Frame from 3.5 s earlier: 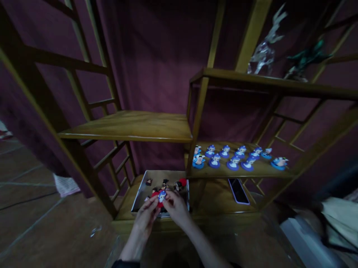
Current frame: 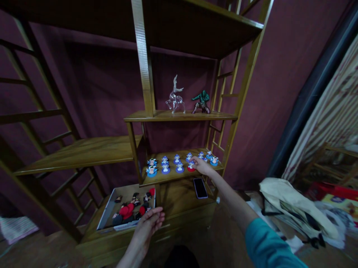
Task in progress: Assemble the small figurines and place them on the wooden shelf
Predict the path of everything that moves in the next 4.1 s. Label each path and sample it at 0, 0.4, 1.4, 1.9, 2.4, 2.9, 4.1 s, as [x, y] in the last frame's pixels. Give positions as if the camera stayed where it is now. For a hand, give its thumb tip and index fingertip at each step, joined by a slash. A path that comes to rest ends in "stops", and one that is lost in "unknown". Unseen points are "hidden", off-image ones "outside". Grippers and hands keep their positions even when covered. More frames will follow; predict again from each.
blue and white figurine with red base: [191, 165] [192, 164] [192, 165] [192, 165] [191, 159] [190, 154] [190, 157]
blue and white figurine with purple base: [189, 157] [189, 157] [189, 157] [189, 156] [205, 164] [196, 162] [194, 164]
left hand: [162, 213]/[162, 209] [152, 225]/[151, 219] [143, 229]/[142, 222] [150, 222]/[150, 219] [195, 164]/[198, 160] [190, 154]/[193, 150] [190, 160]/[193, 156]
right hand: [193, 166]/[189, 162] [193, 166]/[189, 160] [197, 160]/[193, 157] [190, 156]/[186, 153] [206, 164]/[203, 160] [198, 163]/[194, 159] [197, 166]/[193, 159]

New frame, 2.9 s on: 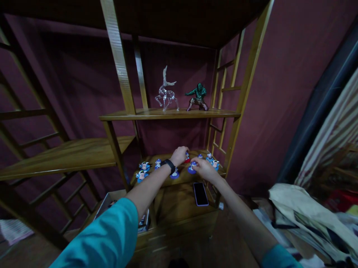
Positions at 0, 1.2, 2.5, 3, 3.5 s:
right hand: [194, 168]/[190, 164] [193, 171]/[189, 163] [190, 174]/[192, 167] [190, 175]/[193, 168] [148, 228]/[149, 223]

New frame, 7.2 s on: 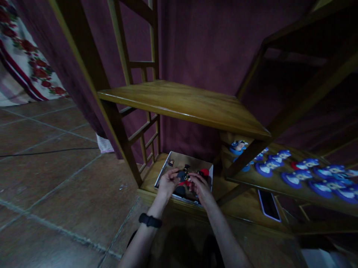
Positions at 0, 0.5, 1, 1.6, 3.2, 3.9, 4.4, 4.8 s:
left hand: [182, 179]/[179, 171] [184, 180]/[182, 173] [184, 181]/[184, 173] [184, 183]/[187, 175] [183, 181]/[182, 176] [184, 183]/[183, 175] [183, 185]/[183, 178] [184, 185]/[185, 180]
right hand: [192, 177]/[190, 175] [191, 176]/[189, 175] [189, 181]/[188, 176] [188, 182]/[188, 178] [187, 182]/[187, 177] [188, 183]/[187, 179] [187, 185]/[186, 182] [187, 186]/[186, 178]

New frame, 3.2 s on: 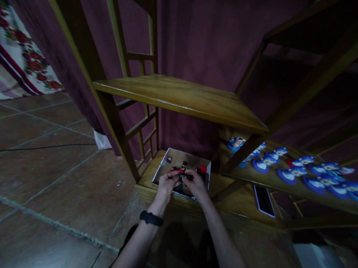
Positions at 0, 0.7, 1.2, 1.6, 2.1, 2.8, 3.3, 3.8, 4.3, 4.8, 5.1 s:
left hand: [181, 176]/[180, 172] [181, 178]/[180, 171] [180, 181]/[181, 174] [181, 181]/[182, 176] [183, 180]/[182, 177] [182, 178]/[180, 174] [182, 179]/[179, 175] [180, 177]/[178, 173] [184, 182]/[181, 175] stops
right hand: [184, 178]/[184, 172] [185, 179]/[185, 175] [185, 181]/[183, 178] [184, 182]/[183, 174] [186, 178]/[186, 175] [185, 177]/[185, 171] [185, 180]/[185, 173] [188, 182]/[185, 175] [186, 181]/[187, 172] [187, 182]/[188, 172] [191, 181]/[191, 173]

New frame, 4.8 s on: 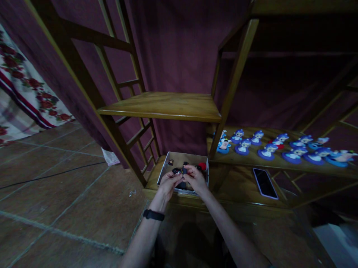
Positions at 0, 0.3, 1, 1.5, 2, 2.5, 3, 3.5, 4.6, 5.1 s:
black-haired figurine in dark outfit: [180, 171] [182, 171] [184, 170] [184, 170] [184, 171] [183, 168] [177, 171] [175, 182] [181, 155] [170, 150]
left hand: [183, 176]/[181, 173] [183, 175]/[181, 170] [185, 179]/[183, 170] [186, 179]/[184, 171] [186, 179]/[184, 170] [182, 176]/[179, 167] [179, 182]/[176, 169] [178, 205]/[174, 176] [192, 205]/[183, 149] [191, 202]/[183, 145]
right hand: [184, 176]/[184, 168] [186, 174]/[187, 168] [189, 174]/[188, 169] [186, 174]/[187, 171] [186, 175]/[188, 172] [187, 173]/[187, 166] [183, 180]/[182, 169] [184, 201]/[185, 179] [202, 189]/[198, 152] [204, 178]/[196, 142]

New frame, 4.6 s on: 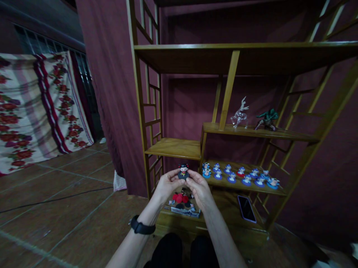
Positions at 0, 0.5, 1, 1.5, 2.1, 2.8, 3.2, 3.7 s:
black-haired figurine in dark outfit: [183, 172] [181, 170] [175, 170] [167, 168] [166, 171] [166, 182] [164, 180] [162, 172]
left hand: [186, 182]/[184, 171] [185, 180]/[184, 169] [179, 180]/[179, 170] [166, 179]/[168, 166] [161, 179]/[163, 171] [162, 189]/[163, 184] [160, 186]/[160, 184] [155, 179]/[157, 176]
right hand: [188, 180]/[188, 172] [188, 177]/[188, 169] [180, 179]/[181, 169] [169, 178]/[169, 168] [163, 183]/[165, 173] [163, 194]/[166, 188] [162, 191]/[164, 187] [159, 181]/[161, 172]

